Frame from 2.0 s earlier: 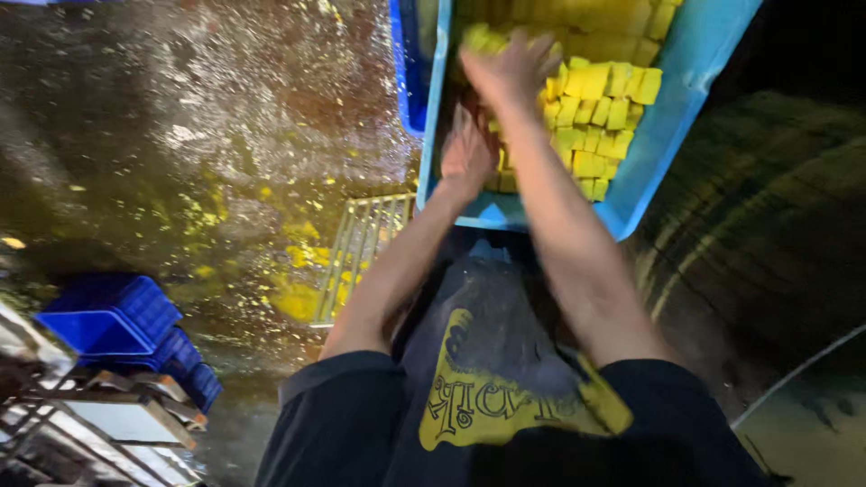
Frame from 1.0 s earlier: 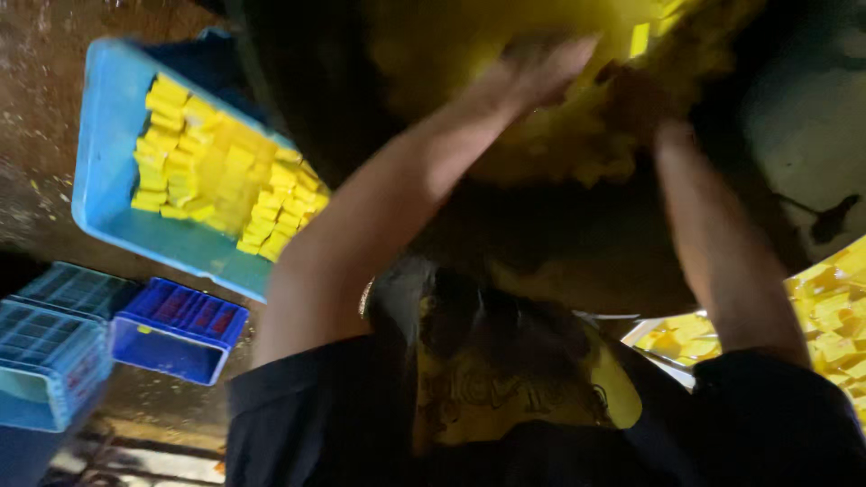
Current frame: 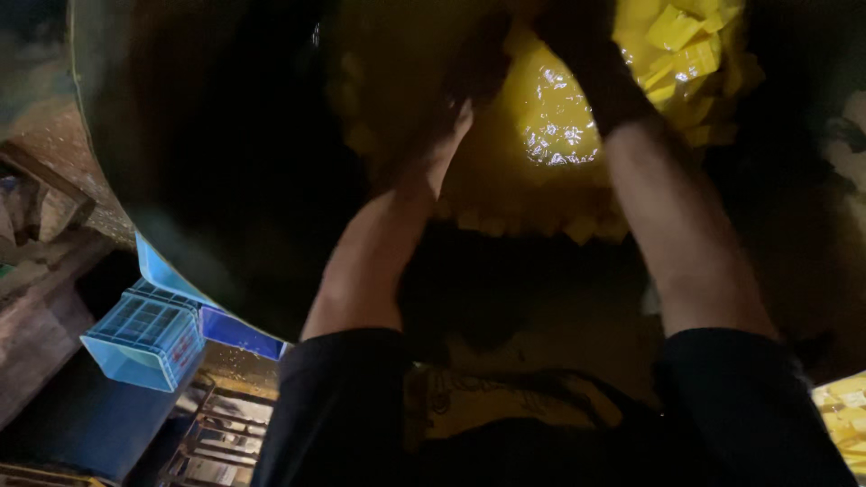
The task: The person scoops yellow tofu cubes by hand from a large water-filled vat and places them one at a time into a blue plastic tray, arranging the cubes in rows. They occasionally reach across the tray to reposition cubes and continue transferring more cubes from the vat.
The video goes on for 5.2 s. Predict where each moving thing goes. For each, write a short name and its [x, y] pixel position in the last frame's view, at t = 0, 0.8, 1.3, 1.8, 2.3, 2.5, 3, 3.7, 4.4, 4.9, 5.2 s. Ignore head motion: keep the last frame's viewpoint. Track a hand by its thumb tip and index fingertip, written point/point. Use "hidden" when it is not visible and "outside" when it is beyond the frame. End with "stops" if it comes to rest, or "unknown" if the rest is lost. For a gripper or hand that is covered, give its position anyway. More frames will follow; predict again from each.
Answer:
stack of yellow tofu cubes: hidden [525, 61] hidden hidden hidden [232, 244] [281, 285] [295, 208] hidden hidden hidden
handful of yellow tofu cubes: hidden hidden hidden hidden [398, 160] [302, 283] [271, 276] [294, 204] hidden hidden hidden
left hand: [514, 73]/[497, 67] [516, 31]/[538, 30] unknown
right hand: [524, 16]/[539, 10] [532, 71]/[544, 47] [524, 131]/[508, 107] [442, 54]/[452, 36] [397, 166]/[377, 137] [313, 303]/[275, 256] [258, 335]/[206, 304] [280, 216]/[276, 182] [318, 394]/[293, 376] [545, 138]/[568, 109] [546, 146]/[565, 121]

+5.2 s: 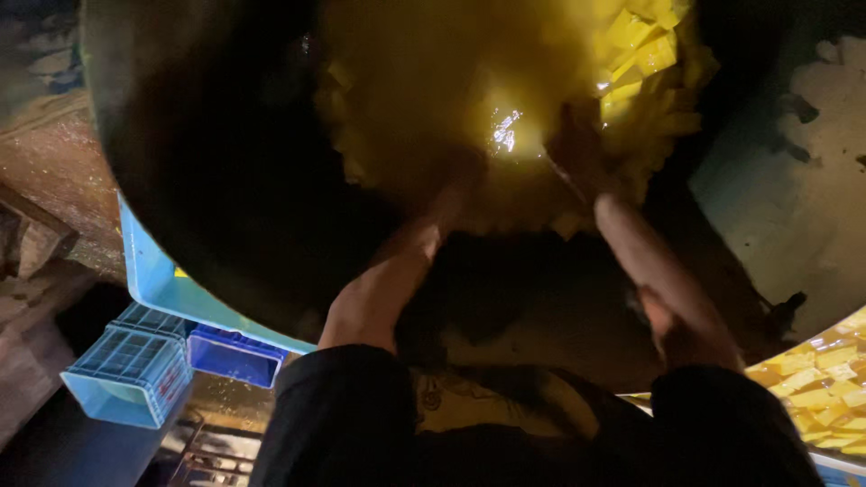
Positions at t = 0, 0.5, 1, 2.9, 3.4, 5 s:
handful of yellow tofu cubes: hidden hidden hidden [373, 212] [253, 289] hidden
left hand: [491, 155]/[483, 141] [546, 85]/[542, 70] [530, 60]/[529, 43] unknown

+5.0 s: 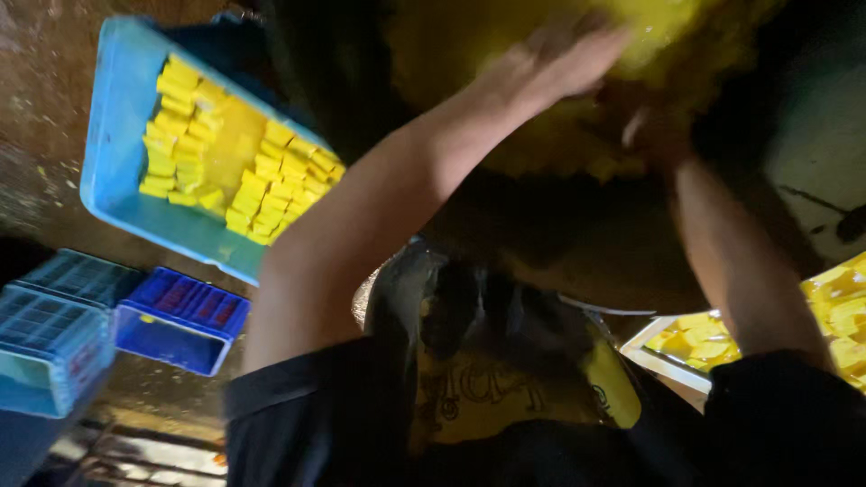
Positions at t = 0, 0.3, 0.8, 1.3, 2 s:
handful of yellow tofu cubes: hidden hidden [560, 70] outside outside
left hand: [585, 82]/[601, 33] [520, 137]/[525, 110] [557, 74]/[553, 52] outside outside
right hand: [592, 100]/[594, 75] [550, 117]/[553, 98] [610, 13]/outside outside outside

